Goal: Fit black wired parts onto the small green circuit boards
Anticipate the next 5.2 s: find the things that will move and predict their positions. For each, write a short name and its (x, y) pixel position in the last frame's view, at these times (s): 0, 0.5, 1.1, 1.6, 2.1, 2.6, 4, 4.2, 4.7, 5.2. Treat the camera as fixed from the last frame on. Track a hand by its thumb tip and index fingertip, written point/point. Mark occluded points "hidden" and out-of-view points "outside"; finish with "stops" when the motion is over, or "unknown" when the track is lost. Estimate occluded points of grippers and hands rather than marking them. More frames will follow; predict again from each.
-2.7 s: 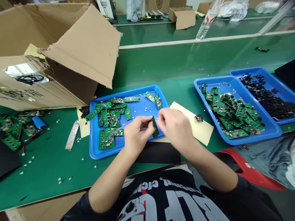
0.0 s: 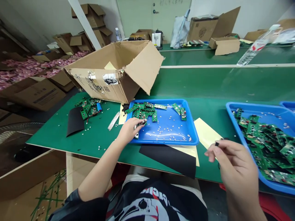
small green circuit board: (142, 123) (148, 120) (164, 118) (164, 122) (164, 122) (164, 123) (164, 124) (164, 124) (164, 123) (167, 126)
thin black wire strip: (217, 149) (192, 127) (176, 114) (172, 116) (172, 118) (173, 122) (177, 123) (177, 123) (177, 122) (179, 120)
left hand: (143, 125)/(145, 123) (147, 120)/(146, 120) (171, 116)/(167, 119) (170, 118)/(169, 119) (171, 119)/(169, 121) (172, 120)/(168, 124) (168, 118)/(173, 115) (168, 117)/(172, 115) (167, 116)/(172, 116) (171, 122)/(174, 130)
right hand: (214, 150)/(215, 145) (193, 130)/(190, 127) (178, 113)/(173, 112) (173, 117)/(170, 116) (171, 119)/(172, 119) (171, 122)/(172, 121) (172, 121)/(172, 125) (173, 121)/(172, 125) (173, 120)/(172, 123) (176, 118)/(174, 120)

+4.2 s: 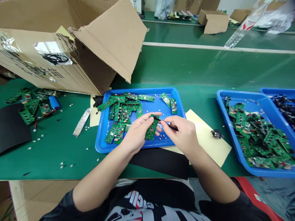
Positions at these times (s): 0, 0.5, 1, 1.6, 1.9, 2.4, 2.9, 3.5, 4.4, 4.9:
small green circuit board: (152, 127) (152, 126) (157, 130) (157, 129) (155, 126) (160, 123) (160, 124) (158, 125) (163, 125) (157, 125)
thin black wire strip: (169, 124) (169, 123) (172, 121) (162, 124) (165, 119) (177, 131) (167, 126) (167, 130) (167, 123) (167, 122)
left hand: (157, 118)/(162, 114) (156, 117)/(162, 115) (162, 124)/(165, 134) (160, 126)/(160, 136) (158, 123)/(162, 130) (160, 128)/(167, 115) (157, 125)/(161, 121) (158, 128)/(160, 123) (161, 126)/(168, 114) (159, 119)/(163, 120)
right hand: (164, 122)/(163, 127) (165, 121)/(163, 124) (168, 118)/(165, 120) (164, 121)/(159, 123) (164, 127)/(153, 127) (196, 112)/(187, 109) (167, 129)/(165, 119) (166, 128)/(164, 119) (169, 122)/(165, 125) (171, 121)/(163, 122)

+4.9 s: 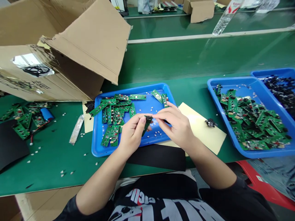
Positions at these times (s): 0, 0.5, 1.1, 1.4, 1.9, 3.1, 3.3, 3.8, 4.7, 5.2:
thin black wire strip: (156, 119) (158, 122) (162, 127) (163, 124) hidden (154, 124) (153, 124) (153, 125) (155, 123) hidden
left hand: (147, 118)/(153, 118) (152, 121)/(152, 134) (143, 116)/(149, 115) (145, 118)/(151, 116) (153, 123)/(155, 130) (147, 125)/(153, 121) (146, 125)/(152, 121) (150, 127)/(151, 122) (149, 124)/(152, 117) (150, 119)/(148, 112)
right hand: (160, 118)/(152, 120) (157, 119)/(150, 122) (153, 126)/(148, 126) (156, 120)/(153, 110) (158, 119)/(151, 124) (153, 128)/(149, 119) (153, 130)/(150, 123) (153, 126)/(156, 126) (153, 121)/(152, 125) (183, 100)/(179, 102)

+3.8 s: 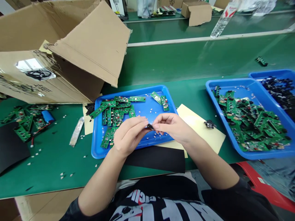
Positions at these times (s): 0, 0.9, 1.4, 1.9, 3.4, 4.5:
small green circuit board: (149, 127) (149, 127) (150, 125) (169, 125) hidden hidden
small green circuit board: (165, 103) (165, 103) (165, 103) (165, 103) (161, 100) (149, 109)
thin black wire strip: (152, 127) (154, 125) hidden hidden hidden (161, 103)
left hand: (149, 129)/(150, 124) (148, 126)/(151, 119) (149, 121)/(147, 114) (170, 119)/(166, 114) (163, 105)/(158, 102) (147, 117)/(146, 110)
right hand: (152, 128)/(154, 128) (152, 123)/(151, 127) (181, 102)/(178, 104) (223, 144)/(218, 143) (220, 154)/(217, 152) (158, 109)/(161, 103)

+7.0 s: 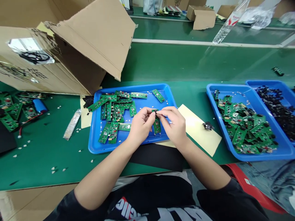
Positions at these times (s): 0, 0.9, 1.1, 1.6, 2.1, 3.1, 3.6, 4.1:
thin black wire strip: (159, 114) (167, 106) (170, 112) (167, 117) (169, 120) (165, 123) (172, 121) (167, 126)
left hand: (157, 113)/(156, 116) (156, 114)/(153, 119) (157, 115)/(157, 117) (163, 120)/(162, 118) (160, 124)/(160, 127) (157, 122)/(162, 123) (157, 121)/(157, 120) (152, 118)/(155, 117)
right hand: (160, 114)/(155, 115) (167, 109)/(175, 96) (192, 103)/(173, 99) (169, 116)/(166, 115) (166, 121)/(162, 118) (167, 124)/(167, 127) (170, 120)/(169, 126) (161, 125)/(162, 129)

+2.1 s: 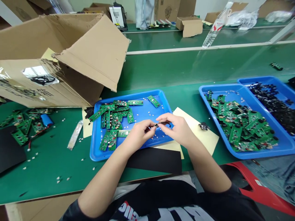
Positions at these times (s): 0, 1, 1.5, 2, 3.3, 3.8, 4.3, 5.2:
thin black wire strip: (162, 124) (158, 127) (164, 125) (160, 130) (161, 123) (156, 126) (159, 124) (159, 123)
left hand: (156, 129)/(156, 131) (150, 127)/(153, 128) (151, 126)/(151, 125) (146, 124)/(150, 123) (152, 129)/(154, 128) (153, 128)/(152, 122) (156, 131)/(155, 116) (152, 121)/(160, 118)
right hand: (160, 125)/(156, 123) (159, 129)/(160, 131) (162, 125)/(162, 130) (155, 129)/(156, 134) (159, 121)/(156, 111) (157, 128)/(158, 128) (158, 126)/(155, 128) (158, 123)/(159, 126)

